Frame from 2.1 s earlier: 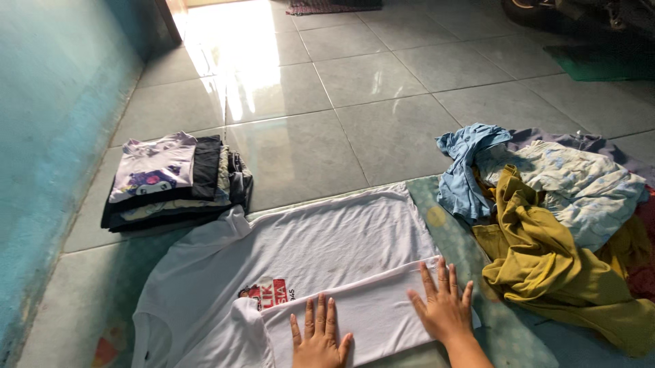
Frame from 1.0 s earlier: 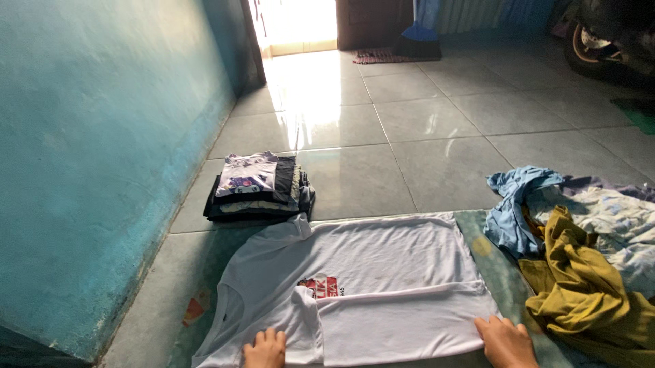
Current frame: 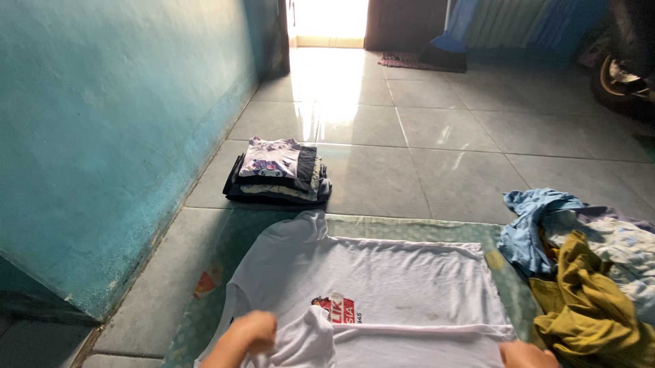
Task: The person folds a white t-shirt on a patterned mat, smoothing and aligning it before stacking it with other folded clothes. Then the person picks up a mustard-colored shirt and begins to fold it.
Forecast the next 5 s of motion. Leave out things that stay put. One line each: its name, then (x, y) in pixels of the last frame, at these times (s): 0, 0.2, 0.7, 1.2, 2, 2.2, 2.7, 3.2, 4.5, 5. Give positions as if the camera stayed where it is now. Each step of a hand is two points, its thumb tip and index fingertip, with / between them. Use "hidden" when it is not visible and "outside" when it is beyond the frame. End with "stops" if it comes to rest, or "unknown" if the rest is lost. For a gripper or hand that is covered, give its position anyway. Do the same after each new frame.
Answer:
white t-shirt: (353, 312) (365, 302) (356, 294) (362, 294) (362, 294) (362, 294) (362, 294) (362, 294) (373, 268) (368, 280)
left hand: (263, 344)/(265, 343) (255, 279)/(248, 272) (255, 263)/(238, 266) (287, 254)/(287, 245) (315, 263)/(306, 241) (320, 265)/(308, 253) (375, 260)/(374, 236) (376, 266)/(373, 241) (363, 255)/(357, 236) (337, 238)/(330, 233)
right hand: (501, 354)/(501, 351) (441, 316)/(444, 313) (316, 281)/(319, 260) (312, 278)/(314, 254) (388, 291)/(387, 265) (425, 267)/(436, 247) (435, 268)/(442, 244) (439, 255)/(450, 236) (456, 262)/(457, 242) (476, 253)/(477, 248)

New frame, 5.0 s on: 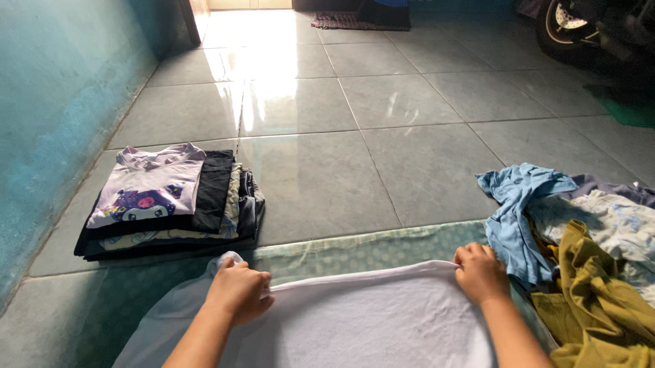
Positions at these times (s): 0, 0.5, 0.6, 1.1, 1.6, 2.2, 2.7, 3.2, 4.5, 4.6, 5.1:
white t-shirt: (327, 327) outside outside outside outside outside outside outside outside stops
left hand: (272, 299)/(260, 290) outside/(255, 355) outside outside outside outside outside outside/(363, 359) outside/(414, 347) outside/(413, 345) outside/(403, 341)
right hand: (458, 270)/(458, 262) (511, 324)/(501, 316) (515, 343)/(501, 333) outside/(514, 363) outside outside (512, 321)/(524, 344) (503, 313)/(512, 325) (476, 351)/(492, 316) (468, 354)/(486, 317) (438, 358)/(463, 319)

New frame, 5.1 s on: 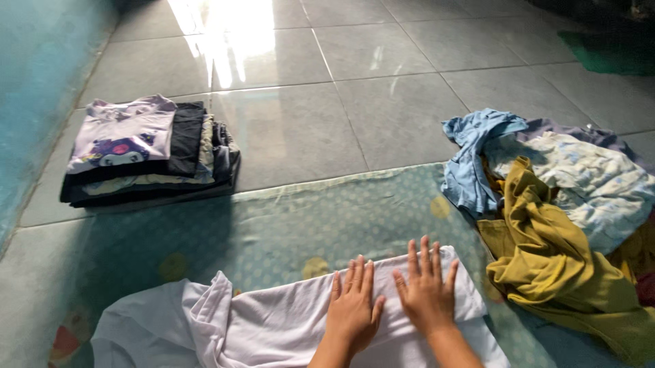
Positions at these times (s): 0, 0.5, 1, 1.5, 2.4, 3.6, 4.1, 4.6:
white t-shirt: (297, 325) (294, 337) (298, 341) (289, 354) (290, 332) (274, 343) (299, 353) (306, 350)
left hand: (381, 297)/(365, 263) (267, 284)/(258, 274) (259, 297)/(244, 292) (314, 330)/(269, 297) (125, 310)/(115, 307) (111, 318)/(124, 308) (109, 323)/(103, 318) (115, 341)/(124, 319)
right hand: (394, 274)/(416, 243) (376, 276)/(404, 246) (363, 286)/(393, 258) (338, 308)/(359, 271) (232, 346)/(236, 304) (292, 289)/(287, 302) outside outside

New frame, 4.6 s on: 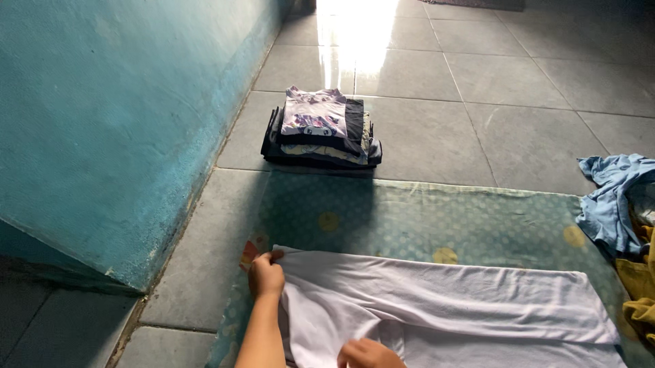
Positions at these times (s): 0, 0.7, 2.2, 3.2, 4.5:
white t-shirt: (425, 317) (437, 329) (424, 307) stops
left hand: (275, 262)/(280, 249) (325, 336)/(305, 340) (291, 242)/(290, 245) (292, 247)/(293, 242) (338, 260)/(320, 243)
right hand: outside/(348, 364) outside (404, 272)/(401, 277) (380, 331)/(378, 324) (357, 330)/(352, 314)

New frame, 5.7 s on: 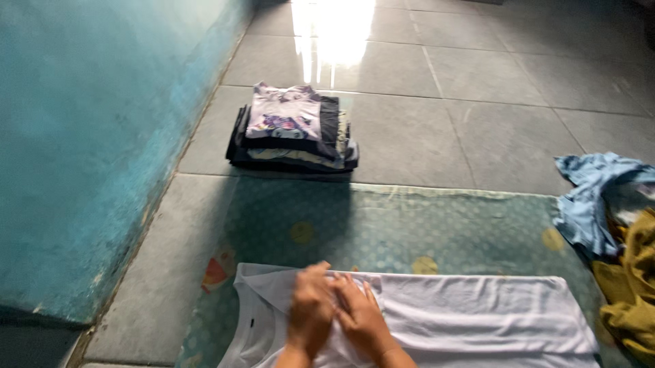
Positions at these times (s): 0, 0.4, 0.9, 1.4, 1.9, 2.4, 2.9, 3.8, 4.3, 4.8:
white t-shirt: (404, 325) (404, 325) (404, 325) (404, 325) (380, 311) (395, 335) (365, 331) (361, 326) (369, 310) (373, 310)
left hand: (327, 283)/(323, 264) (361, 314)/(338, 272) (443, 332)/(430, 294) (439, 331)/(427, 293) (433, 332)/(412, 293) (422, 336)/(410, 320) (397, 322)/(401, 332) (400, 333)/(395, 333) (407, 275)/(395, 283) (392, 264)/(381, 273)
right hand: (333, 308)/(330, 283) (442, 320)/(454, 287) (470, 310)/(473, 277) (455, 305)/(463, 273) (537, 321)/(552, 320) (508, 318)/(523, 298) (438, 344)/(439, 334) (451, 323)/(461, 292) (456, 319)/(469, 290) (459, 318)/(472, 289)

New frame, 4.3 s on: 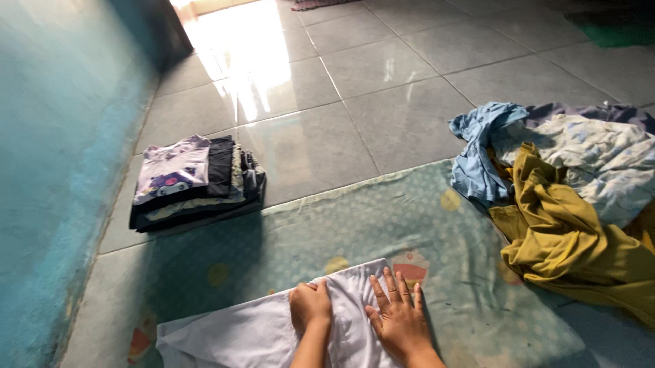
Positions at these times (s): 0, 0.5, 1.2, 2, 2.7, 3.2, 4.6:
white t-shirt: (292, 327) (295, 326) (284, 338) (283, 337) (283, 337) (283, 337) (268, 361)
left hand: (323, 281)/(315, 291) (307, 275)/(301, 286) (334, 331)/(330, 336) (339, 328)/(323, 317) (365, 313)/(334, 290) (365, 317)/(349, 289) (224, 344)/(239, 339)
right hand: (368, 310)/(373, 278) (369, 309)/(374, 277) (360, 327)/(364, 293) (358, 331)/(363, 295) (362, 318)/(363, 286) (367, 318)/(364, 289) (319, 332)/(326, 294)

